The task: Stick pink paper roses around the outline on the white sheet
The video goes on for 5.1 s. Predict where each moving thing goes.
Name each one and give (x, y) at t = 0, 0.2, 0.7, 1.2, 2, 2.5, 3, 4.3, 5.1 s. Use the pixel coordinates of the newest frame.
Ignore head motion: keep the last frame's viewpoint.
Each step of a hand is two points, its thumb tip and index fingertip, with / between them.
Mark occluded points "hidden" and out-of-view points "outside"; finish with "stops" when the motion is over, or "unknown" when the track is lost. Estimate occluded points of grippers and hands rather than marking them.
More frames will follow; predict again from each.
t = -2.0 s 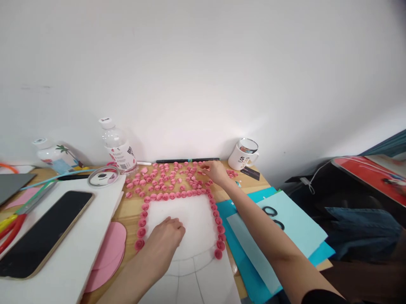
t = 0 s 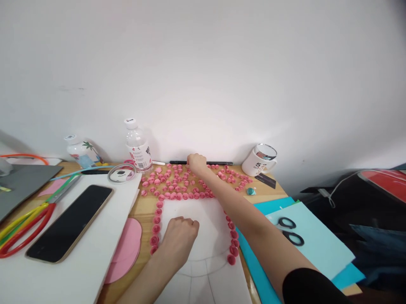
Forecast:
white tape roll: (122, 172) (122, 172) (122, 172) (122, 172) (122, 172) (122, 172) (122, 174) (206, 252) (205, 253)
pink paper rose: hidden (191, 164) (241, 268) (253, 244) (240, 206) stops
left hand: (185, 235)/(191, 238) (188, 234)/(192, 237) (205, 249)/(210, 256) (207, 261)/(218, 267) (186, 244)/(195, 243) (131, 177)/(121, 154) (128, 183)/(124, 156) (207, 273)/(208, 246) (211, 286)/(208, 294)
right hand: (189, 166)/(189, 164) (192, 163)/(192, 163) (240, 274)/(237, 268) (254, 245)/(248, 237) (247, 205)/(243, 198) (252, 235)/(246, 225) (250, 239)/(243, 229) (209, 281)/(199, 278) (232, 252)/(228, 241)

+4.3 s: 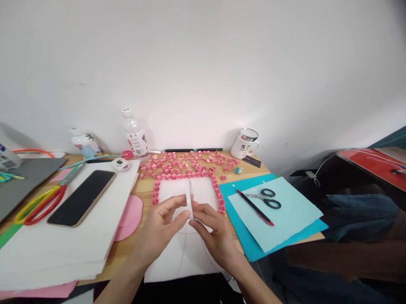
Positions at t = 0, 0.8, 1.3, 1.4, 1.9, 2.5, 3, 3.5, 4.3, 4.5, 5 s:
white tape roll: (190, 201) (189, 202) (182, 197) (182, 197) (181, 197) (184, 194) (184, 193) (190, 197) (187, 194) (177, 191) (182, 197)
black-handled scissors: (263, 197) (263, 197) (263, 197) (263, 197) (263, 197) (263, 197) (263, 197) (263, 197) (262, 197) (274, 193) (250, 195)
long white tape strip: hidden hidden hidden hidden hidden hidden hidden (208, 211) (174, 168) (176, 169) (160, 192)
left hand: (189, 213)/(192, 199) (193, 222)/(191, 229) (192, 220)/(199, 213) (192, 219)/(199, 212) (189, 220)/(196, 212) (190, 217)/(198, 206) (191, 212)/(195, 204) (188, 206)/(195, 204) (175, 191)/(172, 187) (176, 196)/(172, 188) (175, 197)/(169, 196)
right hand: (193, 221)/(185, 220) (208, 198)/(206, 192) (199, 210)/(198, 209) (196, 214)/(199, 210) (193, 216)/(199, 207) (196, 213)/(203, 204) (207, 204)/(206, 213) (224, 219)/(224, 224) (274, 201)/(264, 193) (278, 197)/(272, 187) (251, 207)/(242, 188)

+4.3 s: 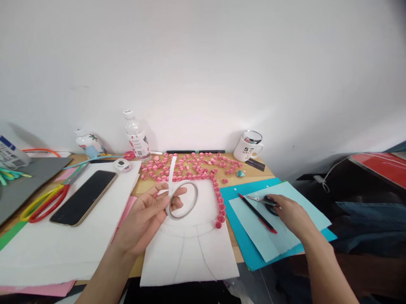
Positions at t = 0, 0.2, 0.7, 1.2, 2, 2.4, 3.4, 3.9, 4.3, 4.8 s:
white tape roll: (183, 200) (173, 196) (178, 202) (174, 194) (172, 183) (184, 192) (179, 204) (77, 208) (92, 204) (92, 204)
black-handled scissors: (265, 202) (278, 198) (251, 202) (224, 215) (257, 250) (216, 210) (217, 209) (276, 203) (275, 203) (272, 203)
long white tape strip: (173, 171) (174, 172) (157, 196) (185, 208) (212, 218) (195, 264) (180, 272) (140, 200) (195, 213) (201, 240)
left hand: (172, 195)/(170, 191) (174, 200)/(170, 191) (172, 202)/(166, 201) (179, 213)/(184, 208) (171, 199)/(175, 198) (175, 209)/(177, 216) (163, 224)/(183, 228) (114, 191)/(117, 193) (177, 224)/(171, 232) (182, 243)/(178, 253)
right hand: (277, 207)/(267, 198) (282, 203)/(275, 192) (251, 215)/(242, 194) (201, 218)/(214, 209) (235, 229)/(243, 230) (222, 209)/(213, 199) (228, 207)/(219, 198) (278, 209)/(278, 199) (252, 198)/(247, 193) (223, 232)/(221, 228)

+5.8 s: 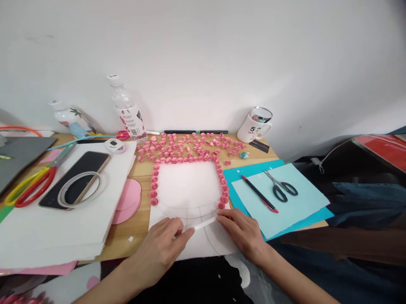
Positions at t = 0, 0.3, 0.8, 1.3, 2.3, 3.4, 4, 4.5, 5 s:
long white tape strip: (204, 224) (204, 223) (203, 220) (204, 217) (203, 215) (202, 213) (202, 216) (198, 217) (196, 216)
left hand: (184, 236)/(193, 232) (185, 235)/(193, 234) (184, 234)/(191, 235) (182, 233)/(195, 230) (182, 228)/(191, 232) (180, 230)/(191, 232) (179, 233)/(189, 235) (182, 232)/(192, 232) (181, 227)/(191, 224)
right hand: (229, 223)/(218, 219) (225, 219)/(221, 214) (225, 217)/(216, 214) (223, 211)/(216, 213) (223, 204)/(221, 215) (222, 204)/(222, 215) (230, 213)/(223, 220) (220, 229)/(204, 214) (218, 228)/(203, 216)

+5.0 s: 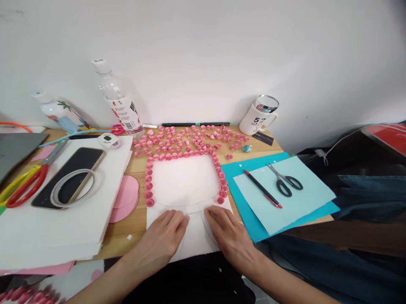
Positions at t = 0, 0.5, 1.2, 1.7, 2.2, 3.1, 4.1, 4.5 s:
white tape roll: (73, 187) (73, 187) (73, 187) (73, 187) (73, 187) (73, 187) (116, 185) (160, 207)
long white tape strip: (195, 214) (194, 212) (192, 211) (188, 211) (186, 210) (185, 209) (178, 215) (178, 215)
left hand: (180, 227)/(191, 222) (181, 226)/(188, 225) (180, 223)/(188, 221) (177, 217)/(181, 214) (173, 211)/(172, 221) (162, 211)/(162, 216) (127, 206)/(120, 207) (170, 231)/(170, 234)
right hand: (219, 226)/(203, 214) (217, 228)/(202, 212) (215, 228)/(199, 212) (203, 242)/(188, 220) (200, 242)/(185, 219) (198, 237)/(181, 214) (199, 221)/(189, 208) (190, 215)/(182, 212)

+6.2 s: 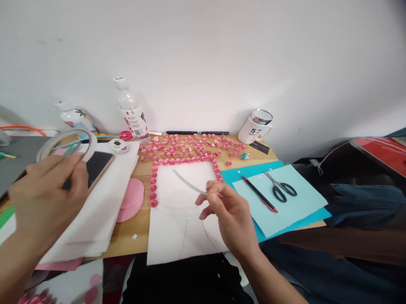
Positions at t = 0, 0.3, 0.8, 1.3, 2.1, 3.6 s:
white tape roll: (67, 150) (76, 177) stops
short white tape strip: (189, 183) (171, 213) (171, 227) (169, 218) (167, 218) (166, 216)
left hand: (86, 167)/(89, 169) (88, 182)/(88, 187) (146, 238)/(159, 226) (151, 228)/(161, 220) (147, 229)/(156, 221) (150, 229)/(160, 218)
right hand: (210, 194)/(206, 203) (190, 212)/(185, 219) (183, 226)/(182, 233) (181, 220)/(183, 225) (183, 220)/(181, 225) (184, 226)/(173, 223)

